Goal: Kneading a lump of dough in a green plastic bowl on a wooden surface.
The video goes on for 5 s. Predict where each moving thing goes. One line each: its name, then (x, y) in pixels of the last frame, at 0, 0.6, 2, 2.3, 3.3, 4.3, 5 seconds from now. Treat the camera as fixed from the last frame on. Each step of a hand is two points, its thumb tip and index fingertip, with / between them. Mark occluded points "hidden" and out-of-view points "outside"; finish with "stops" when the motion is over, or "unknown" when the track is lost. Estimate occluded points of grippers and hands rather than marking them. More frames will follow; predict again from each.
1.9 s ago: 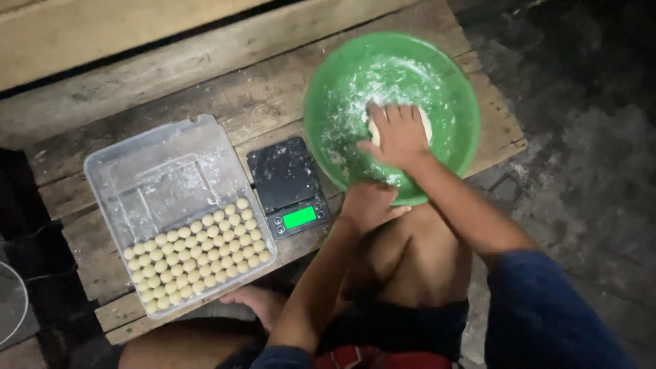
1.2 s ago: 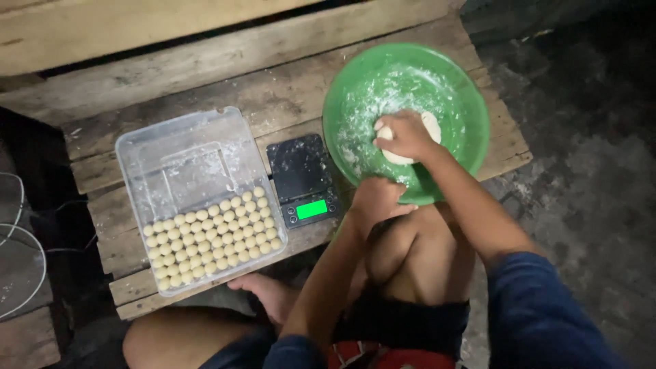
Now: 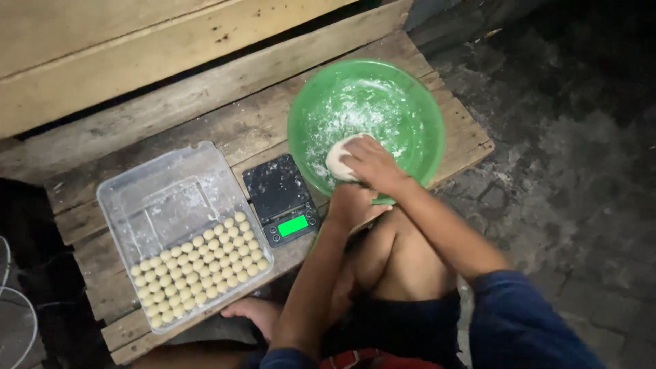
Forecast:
lump of white dough: (351, 157) (381, 144) (347, 145) stops
left hand: (392, 207)/(371, 201) (376, 208)/(363, 203) (386, 206)/(368, 195) stops
right hand: (344, 167)/(341, 155) (359, 145)/(404, 126) (402, 171)/(386, 152) (402, 142)/(398, 127) (390, 127)/(381, 111) (359, 133)/(364, 116) (369, 134)/(379, 121)

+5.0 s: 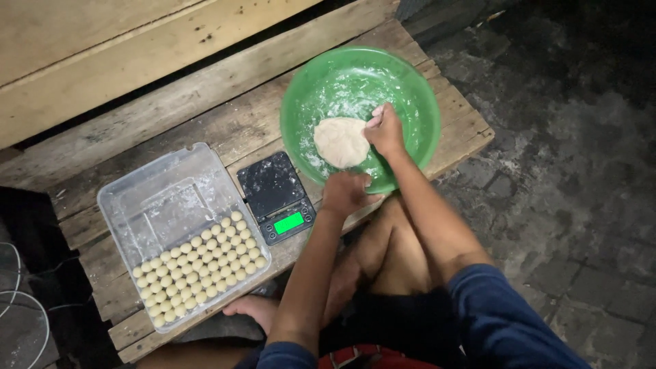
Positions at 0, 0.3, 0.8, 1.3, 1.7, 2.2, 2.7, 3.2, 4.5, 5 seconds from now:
lump of white dough: (341, 141) (341, 141) (341, 141) (341, 141) (341, 141) (341, 141) (341, 141) (341, 141) (334, 136) (353, 154)
left hand: (382, 198)/(367, 186) (380, 185)/(365, 169) (359, 153)/(357, 155) (355, 130)/(359, 133) (341, 143)/(340, 144) (341, 152)/(336, 158) (361, 141)/(357, 141) (341, 169)/(331, 176) (378, 195)/(369, 190) (376, 196)/(366, 187)
right hand: (366, 129)/(376, 115) (387, 124)/(392, 118) (395, 133)/(379, 129) (403, 130)/(377, 126) (420, 125)/(413, 119) (357, 137)/(359, 119) (376, 138)/(366, 147) (371, 136)/(373, 143) (321, 145)/(329, 114) (370, 164)/(361, 159)

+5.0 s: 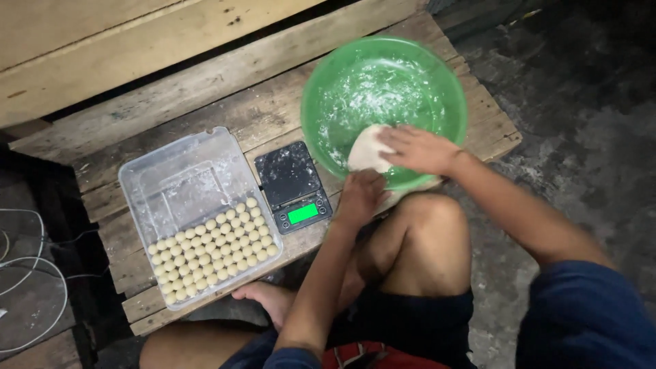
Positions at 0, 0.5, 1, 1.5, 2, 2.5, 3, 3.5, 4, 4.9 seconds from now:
lump of white dough: (372, 150) (378, 151) (391, 121) (388, 120) (389, 131) (384, 97) (388, 136) (376, 126) (374, 111) (381, 145)
right hand: (389, 161)/(381, 155) (369, 155)/(364, 143) (365, 146)/(385, 102) (371, 136)/(379, 107) (376, 162)/(380, 130) (359, 77)/(380, 52) (391, 168)/(386, 148) (344, 148)/(351, 111) (341, 82)/(365, 61) (334, 161)/(340, 131)

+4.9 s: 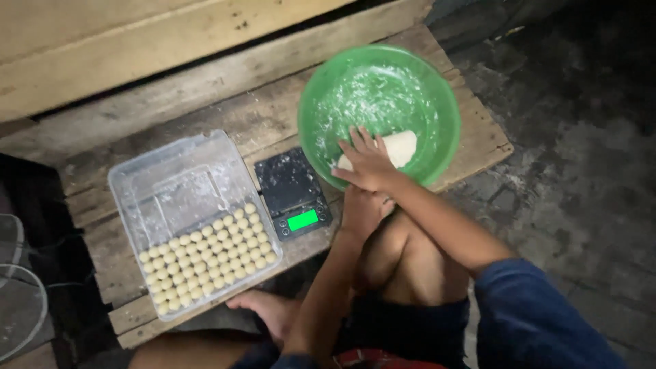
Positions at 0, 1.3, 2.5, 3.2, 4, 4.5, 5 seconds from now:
lump of white dough: (381, 154) (392, 141) (373, 136) (382, 132) (342, 146) (358, 144) (359, 144)
green plastic bowl: (378, 122) (377, 120) (376, 120) (384, 125) (384, 124) (382, 126) (390, 116)
left hand: (394, 196)/(384, 194) (391, 197)/(380, 194) (392, 200)/(381, 193) (395, 201)/(382, 193) (386, 200)/(377, 199) (387, 199)/(381, 191) (356, 169)/(360, 121)
right hand: (334, 169)/(340, 140) (388, 164)/(394, 138) (375, 158)/(375, 137) (387, 129)/(402, 118) (329, 169)/(351, 120) (379, 166)/(365, 136) (365, 167)/(359, 127)

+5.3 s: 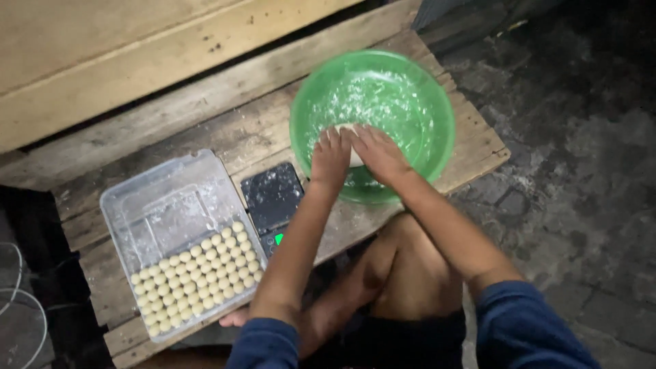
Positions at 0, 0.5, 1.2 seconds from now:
left hand: (345, 152)/(343, 129) (355, 157)/(345, 123) (362, 166)/(349, 136)
right hand: (356, 156)/(349, 136) (371, 126)/(374, 104) (365, 138)/(371, 119)

